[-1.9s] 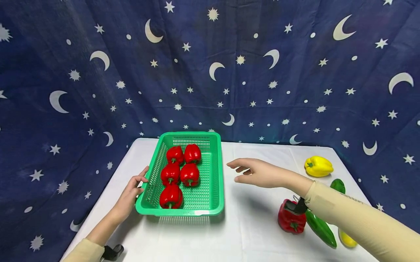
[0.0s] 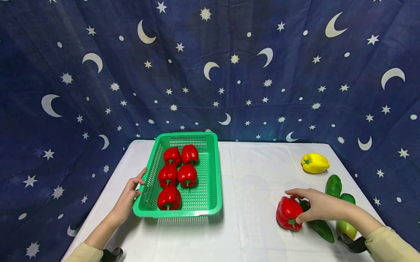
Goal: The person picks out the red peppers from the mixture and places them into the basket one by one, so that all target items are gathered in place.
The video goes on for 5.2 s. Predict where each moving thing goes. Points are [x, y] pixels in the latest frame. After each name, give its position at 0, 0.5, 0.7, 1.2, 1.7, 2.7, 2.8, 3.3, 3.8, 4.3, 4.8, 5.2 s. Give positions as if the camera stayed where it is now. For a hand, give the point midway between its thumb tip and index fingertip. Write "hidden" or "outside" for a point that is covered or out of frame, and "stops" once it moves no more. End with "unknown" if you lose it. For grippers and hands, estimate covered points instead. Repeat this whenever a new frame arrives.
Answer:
red bell pepper: [289, 214] [288, 213] [284, 210] [272, 196] [268, 190] stops
right hand: [295, 208] [293, 210] [288, 207] [275, 193] [270, 187] stops

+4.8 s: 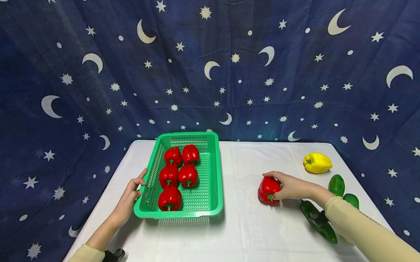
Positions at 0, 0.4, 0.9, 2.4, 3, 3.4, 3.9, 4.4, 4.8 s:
red bell pepper: [269, 191] [269, 190] [269, 190] [256, 168] [242, 166] [230, 166] [216, 168] [204, 173] [200, 179]
right hand: [270, 189] [270, 189] [270, 188] [257, 165] [242, 163] [231, 162] [216, 164] [204, 169] [200, 176]

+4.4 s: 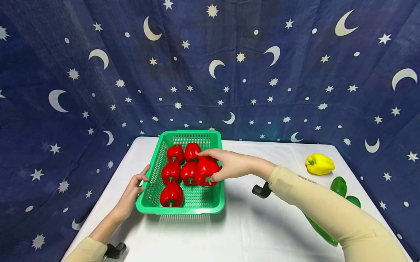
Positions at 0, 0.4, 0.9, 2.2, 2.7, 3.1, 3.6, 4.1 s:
red bell pepper: [207, 171] [202, 177] [198, 183] [200, 194] stops
right hand: [207, 167] [202, 174] [198, 181] [198, 195] [198, 197] [198, 196] [198, 194] [201, 185]

